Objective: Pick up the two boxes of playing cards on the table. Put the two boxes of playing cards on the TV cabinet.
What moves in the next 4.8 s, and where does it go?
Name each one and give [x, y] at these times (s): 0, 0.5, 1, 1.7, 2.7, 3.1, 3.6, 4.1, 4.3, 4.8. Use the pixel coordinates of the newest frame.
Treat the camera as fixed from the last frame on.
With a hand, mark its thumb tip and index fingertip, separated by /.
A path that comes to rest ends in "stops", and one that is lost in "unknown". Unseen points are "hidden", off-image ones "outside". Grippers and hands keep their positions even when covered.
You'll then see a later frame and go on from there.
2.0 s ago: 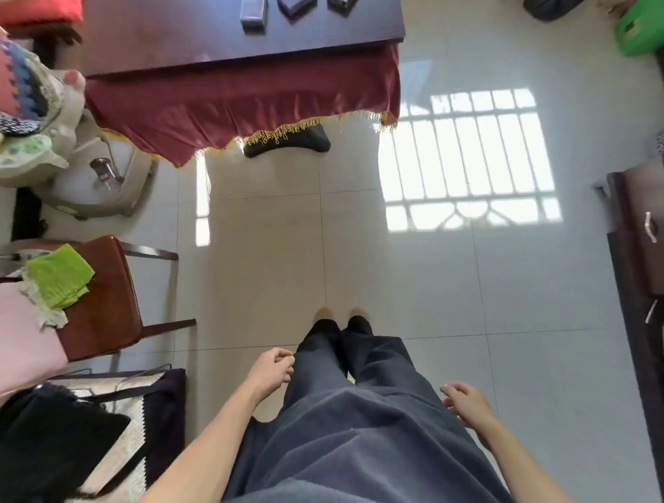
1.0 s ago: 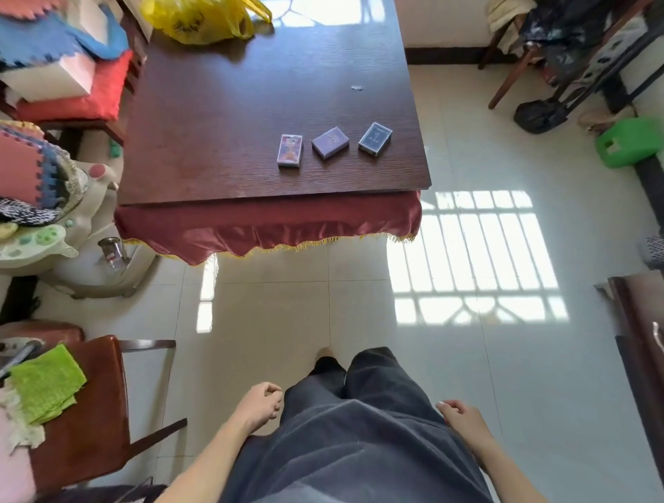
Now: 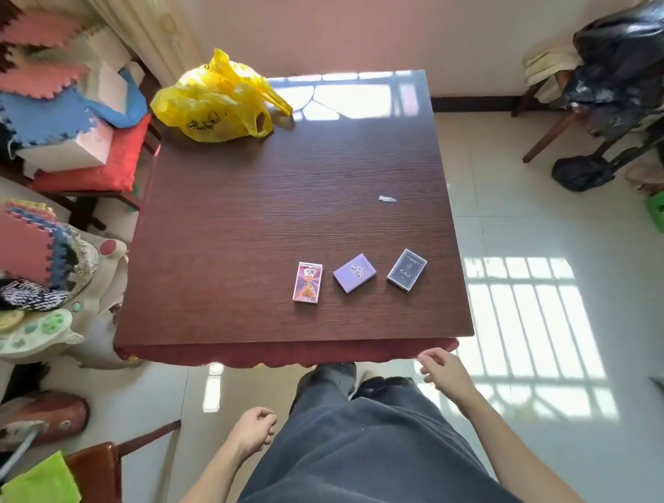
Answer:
purple playing card box: [355, 273] [355, 273] [361, 270] [338, 307] [541, 485] outside outside outside outside outside
dark blue playing card box: [407, 270] [407, 270] [403, 270] [459, 348] outside outside outside outside outside outside
left hand: [270, 423]/[274, 425] [347, 295]/[362, 262] [353, 284]/[370, 261] [339, 303]/[348, 289] [574, 502]/outside outside outside outside outside outside
right hand: [422, 361]/[418, 365] [404, 292]/[412, 267] [398, 285]/[398, 260] [471, 338]/[450, 346] outside outside outside outside outside outside

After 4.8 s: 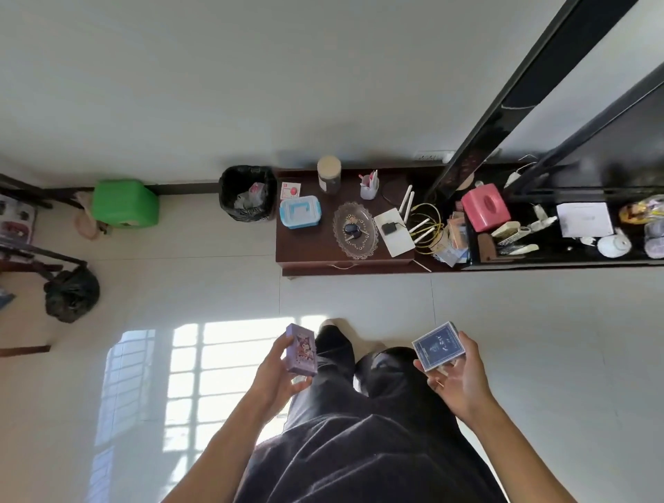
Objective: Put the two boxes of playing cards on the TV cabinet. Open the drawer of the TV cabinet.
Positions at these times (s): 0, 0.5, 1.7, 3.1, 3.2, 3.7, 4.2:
purple playing card box: [301, 349] [317, 288] [296, 243] stops
dark blue playing card box: [439, 346] [394, 274] [318, 241] stops
dark wooden drawer with metal handle: [343, 264] [343, 264] [343, 264] [344, 265] [344, 265] [346, 275] [345, 280]
left hand: [295, 340]/[308, 343] [318, 275]/[314, 273] [303, 247]/[295, 236] [278, 240]/[274, 243] [278, 240]/[274, 242] [281, 246]/[273, 245] [321, 285]/[313, 282]
right hand: [453, 338]/[431, 343] [398, 262]/[387, 271] [317, 258]/[312, 240] [345, 280]/[346, 270] [345, 280]/[346, 270] [345, 293]/[344, 282] [374, 284]/[382, 279]

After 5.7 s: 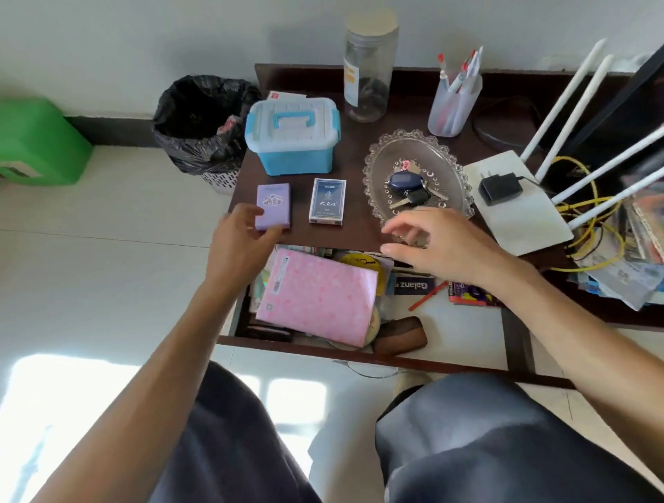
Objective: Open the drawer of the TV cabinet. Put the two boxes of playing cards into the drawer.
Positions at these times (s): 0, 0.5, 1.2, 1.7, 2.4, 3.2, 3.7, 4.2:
purple playing card box: [273, 206] [276, 198] [359, 305] [369, 317] [371, 315] [446, 321] [469, 344] hidden
dark blue playing card box: [328, 201] [320, 205] [470, 310] [468, 321] [471, 314] [476, 319] stops
left hand: [280, 225]/[262, 214] [295, 214]/[273, 184] [372, 326]/[364, 276] [375, 341]/[367, 291] [378, 340]/[365, 292] [399, 333]/[386, 308] [378, 328]/[367, 318] [374, 327]/[366, 318]
right hand: [383, 249]/[383, 234] [316, 229]/[303, 190] [451, 323]/[465, 290] [447, 326]/[484, 316] [449, 318]/[488, 306] [435, 337]/[446, 312] [450, 354]/[482, 331] [458, 349]/[457, 312]

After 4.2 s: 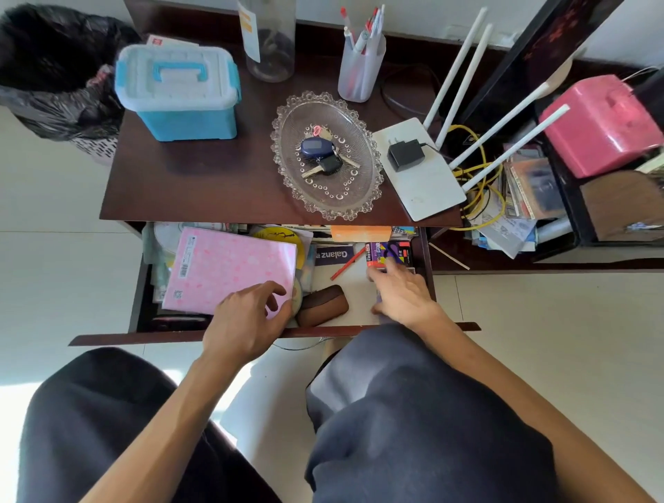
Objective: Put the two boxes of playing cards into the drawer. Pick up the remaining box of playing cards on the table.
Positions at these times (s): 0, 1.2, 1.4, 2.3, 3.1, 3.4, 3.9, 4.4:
left hand: [292, 301]/[284, 293] [286, 298]/[272, 313] [244, 318]/[244, 330] unknown
right hand: [375, 310]/[373, 277] [371, 277]/[369, 278] [396, 295]/[393, 303] unknown

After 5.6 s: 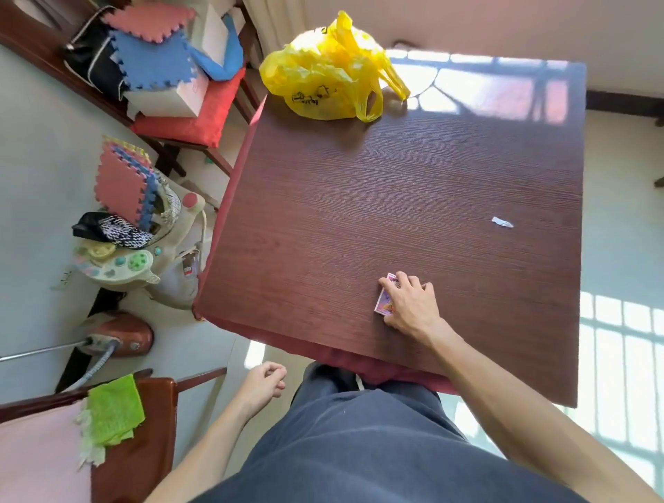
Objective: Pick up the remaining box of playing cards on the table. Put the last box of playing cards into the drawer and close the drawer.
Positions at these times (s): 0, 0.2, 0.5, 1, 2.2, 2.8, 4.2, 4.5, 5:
pink illustrated playing card box: [389, 296] [393, 303] [422, 355] outside outside outside outside outside outside
left hand: [283, 372]/[286, 375] [278, 372]/[280, 376] [270, 374]/[270, 379] [351, 402]/[347, 402] outside outside outside outside outside
right hand: [390, 319]/[386, 285] [390, 324]/[390, 293] [402, 355]/[422, 342] outside outside outside outside outside outside

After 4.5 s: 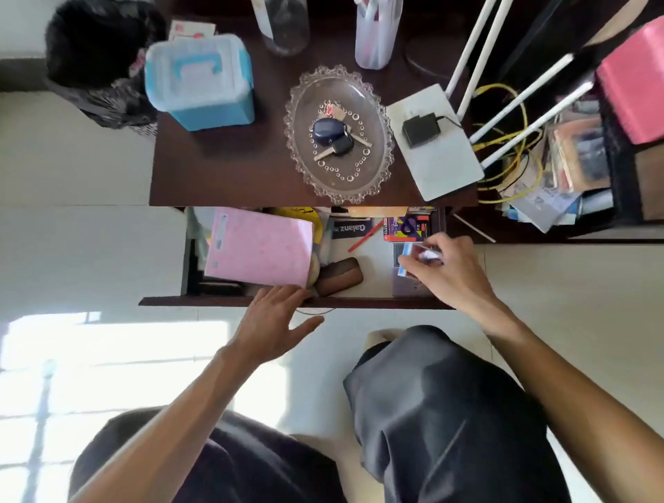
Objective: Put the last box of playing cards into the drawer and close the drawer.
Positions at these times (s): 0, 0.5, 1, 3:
pink illustrated playing card box: [417, 259] [407, 270] [407, 268] [413, 273]
dark wooden drawer with metal handle: [309, 276] [309, 276] [309, 276] [316, 261]
left hand: [319, 318]/[308, 299] [320, 311]/[304, 300] [320, 310]/[303, 296] [212, 293]/[220, 292]
right hand: [399, 261]/[419, 253] [384, 277]/[406, 255] [381, 284]/[397, 260] [435, 295]/[428, 303]

